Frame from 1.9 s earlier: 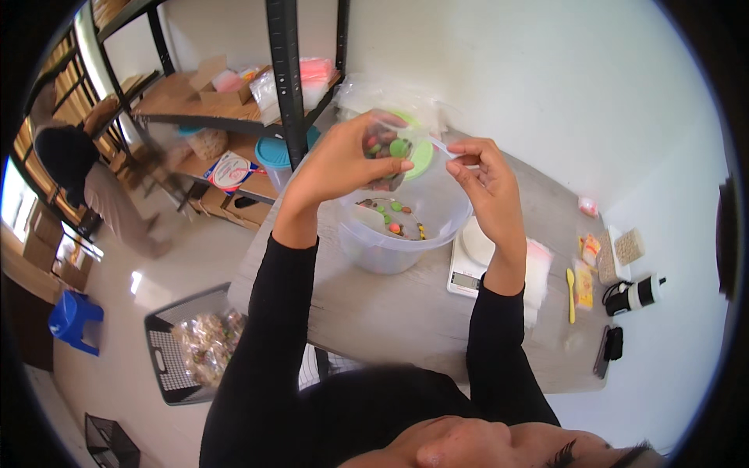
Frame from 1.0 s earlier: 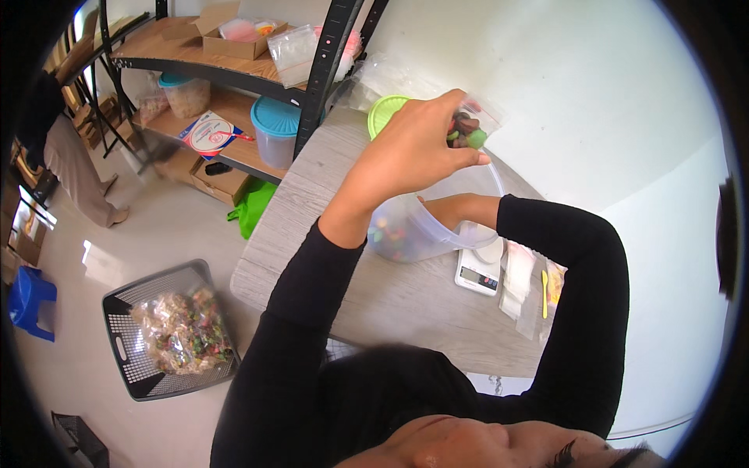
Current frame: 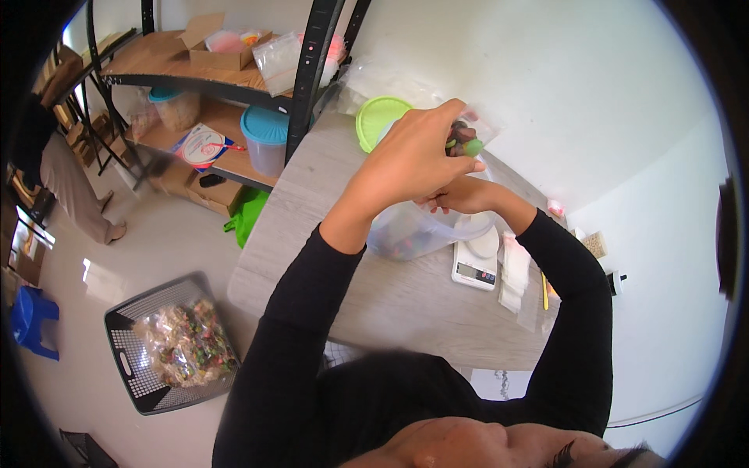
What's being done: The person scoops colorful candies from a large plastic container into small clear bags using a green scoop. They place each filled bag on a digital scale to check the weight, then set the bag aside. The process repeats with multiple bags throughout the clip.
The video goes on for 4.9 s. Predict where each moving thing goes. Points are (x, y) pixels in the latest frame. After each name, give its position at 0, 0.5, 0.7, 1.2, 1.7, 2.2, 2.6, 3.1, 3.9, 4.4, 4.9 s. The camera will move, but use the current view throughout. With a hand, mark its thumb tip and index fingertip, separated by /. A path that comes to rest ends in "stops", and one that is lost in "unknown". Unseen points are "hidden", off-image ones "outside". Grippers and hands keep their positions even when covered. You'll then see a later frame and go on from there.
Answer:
small clear zip bag: (467, 136) (460, 133) (453, 134) (448, 159) (446, 166) (449, 153) (460, 164) (456, 179) (455, 187) (451, 184) (447, 178)
translucent plastic scoop: hidden (415, 204) (427, 188) (516, 153) (524, 148) (475, 182) (436, 221) stops
left hand: (478, 168)/(470, 123) (464, 160)/(468, 117) (469, 160)/(468, 115) (461, 177)/(468, 137) (455, 186)/(456, 145) (471, 178)/(459, 136) (468, 183)/(466, 153) (459, 194)/(455, 170) (467, 204)/(464, 179) (455, 199)/(452, 176) (447, 197)/(450, 174)
right hand: (436, 202)/(418, 205) (442, 191)/(425, 195) (457, 178)/(439, 178) (548, 163)/(532, 155) (557, 149)/(537, 136) (504, 186)/(487, 176) (505, 167)/(509, 154) (489, 182)/(489, 173) (482, 185)/(479, 180) (493, 178)/(491, 173) (481, 179)/(478, 179)

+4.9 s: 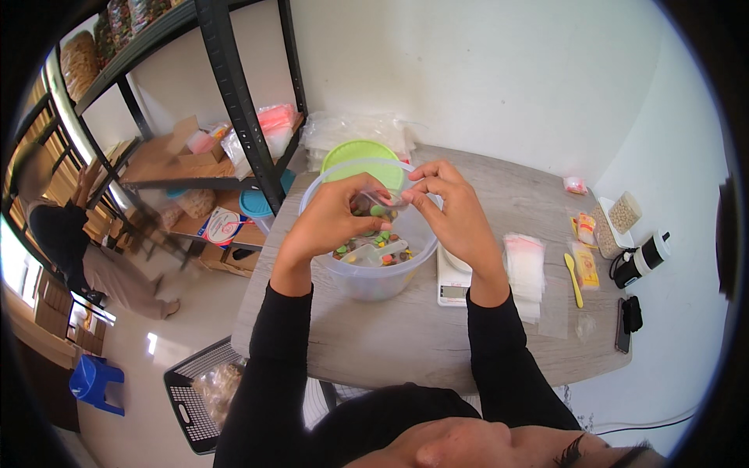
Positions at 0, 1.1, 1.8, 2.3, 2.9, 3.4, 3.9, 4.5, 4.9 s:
small clear zip bag: (374, 208) (374, 216) (376, 214) (378, 214) (388, 209) (387, 208) (397, 210) (395, 209) (393, 205)
left hand: (381, 227)/(380, 202) (391, 226)/(389, 212) (392, 219)/(385, 204) (395, 204)/(392, 203) (396, 199)/(394, 184) (391, 195)/(389, 187) (396, 195)/(396, 187) (394, 193)/(391, 190) (386, 181)/(384, 178)
right hand: (410, 196)/(411, 196) (407, 217)/(398, 207) (412, 199)/(409, 189) (406, 203)/(406, 198) (418, 196)/(422, 191) (414, 195)/(420, 192) (417, 193)/(421, 189) (410, 197)/(416, 192) (422, 190)/(425, 184)

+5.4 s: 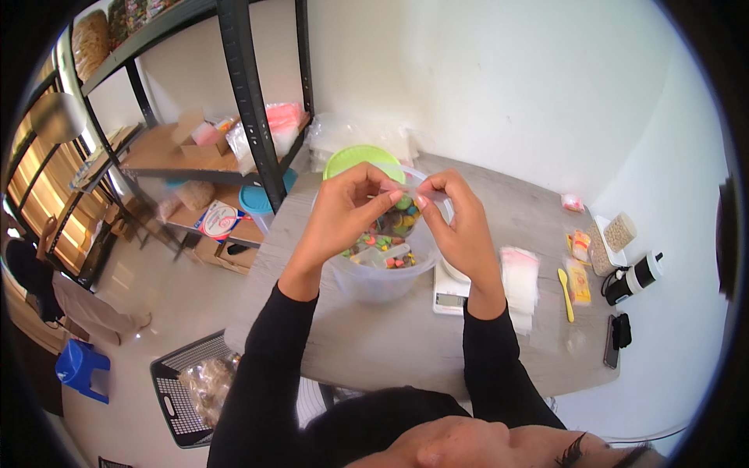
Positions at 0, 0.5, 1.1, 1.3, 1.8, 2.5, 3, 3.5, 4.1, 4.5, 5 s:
small clear zip bag: (398, 215) (398, 217) (396, 219) (396, 222) (391, 212) (398, 188) (232, 229) hidden hidden hidden hidden
left hand: (396, 196)/(391, 191) (398, 197)/(392, 193) (402, 197)/(397, 195) (403, 199)/(400, 198) (388, 185)/(387, 187) (407, 218)/(399, 181) (252, 249)/(223, 218) (150, 336)/(133, 320) (337, 272)/(331, 253) (422, 298)/(438, 288) (473, 313)/(488, 305)
right hand: (423, 197)/(426, 192) (421, 204)/(425, 196) (418, 204)/(421, 198) (414, 205)/(418, 199) (420, 205)/(426, 200) (477, 181)/(493, 148) (549, 184)/(558, 160) (549, 247)/(554, 230) (521, 288)/(535, 270) (524, 290)/(536, 272) (540, 283)/(542, 277)

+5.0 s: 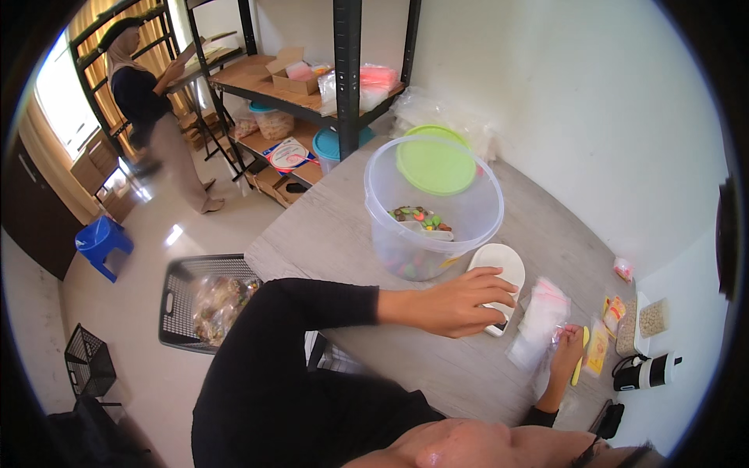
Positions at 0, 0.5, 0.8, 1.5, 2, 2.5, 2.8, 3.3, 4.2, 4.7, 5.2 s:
small clear zip bag: (550, 357) (560, 337) (550, 332) (514, 189) (492, 226) (496, 246) (516, 240) (503, 199) (488, 224) (500, 203) (504, 212)
left hand: (486, 324)/(503, 321) (468, 311)/(481, 306) (471, 313)/(486, 300) (497, 163)/(518, 168) (501, 207)/(503, 211) (500, 232)/(500, 231) (505, 214)/(509, 186) (512, 222)/(506, 207) (500, 217)/(493, 213) (505, 226)/(500, 221) (507, 236)/(502, 230)
right hand: (562, 333)/(566, 329) (575, 329)/(584, 316) (571, 318)/(576, 305) (539, 243)/(563, 199) (527, 235)/(538, 211) (526, 246)/(530, 234) (558, 238)/(559, 235) (535, 227)/(538, 220) (509, 225)/(514, 219) (517, 229)/(516, 221) (526, 225)/(525, 220)

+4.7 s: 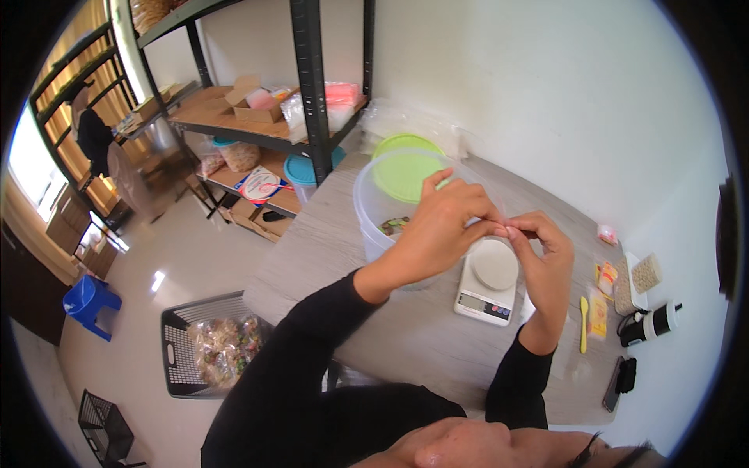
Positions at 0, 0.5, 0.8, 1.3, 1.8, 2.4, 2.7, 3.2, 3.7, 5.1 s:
small clear zip bag: (491, 211) (497, 218) (506, 214) (515, 223) (506, 265) (503, 253) (507, 252) (498, 272) (363, 174) (384, 264)
large clear plastic container: (413, 214) (413, 214) (413, 214) (413, 214) (413, 214) (413, 214) (413, 214) (413, 214) (413, 214) (440, 246)
left hand: (498, 230)/(493, 226) (501, 238)/(495, 233) (495, 241)/(486, 235) (492, 241)/(497, 209) (498, 282)/(501, 271) (493, 245)/(493, 241) (496, 250)/(500, 239) (497, 306)/(511, 264) (390, 203)/(391, 167) (397, 279)/(399, 224)
right hand: (509, 230)/(506, 223) (517, 225)/(515, 220) (533, 215)/(534, 206) (532, 238)/(531, 233) (531, 271)/(520, 269) (509, 263)/(504, 250) (517, 259)/(510, 241) (510, 300)/(515, 274) (476, 272)/(477, 242) (433, 240)/(429, 232)

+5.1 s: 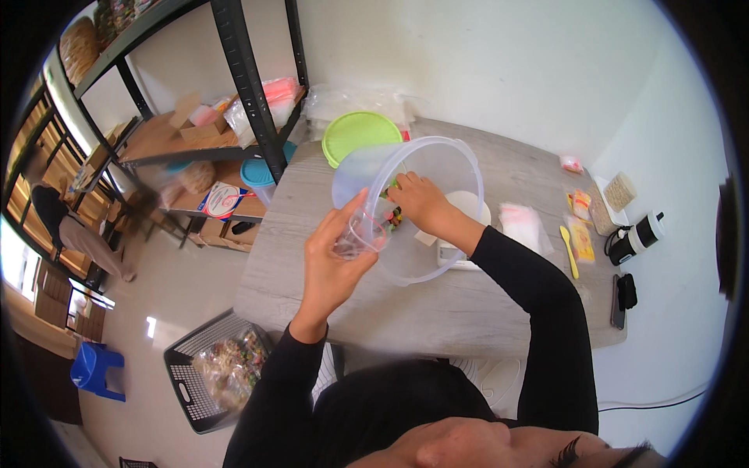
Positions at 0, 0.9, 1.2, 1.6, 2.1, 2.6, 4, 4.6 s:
small clear zip bag: (357, 236) (377, 217) (404, 212) (409, 218) (291, 203) (264, 193) (354, 177) (303, 188)
translucent plastic scoop: hidden hidden hidden hidden (379, 176) (383, 154) (377, 127) (412, 161)
large clear plastic container: (407, 207) (420, 205) (417, 195) (407, 193) (367, 196) (357, 211) stops
left hand: (373, 248)/(361, 194) (389, 232)/(386, 180) (412, 227)/(409, 176) (416, 232)/(409, 181) (314, 207)/(299, 175) (288, 202)/(265, 174) (379, 174)/(365, 146) (315, 169)/(308, 158)
right hand: (399, 205)/(394, 198) (439, 190)/(431, 182) (427, 220)/(421, 215) (413, 218)/(402, 215) (423, 162)/(410, 165) (424, 137)/(410, 140) (393, 91)/(385, 82) (445, 131)/(434, 119)

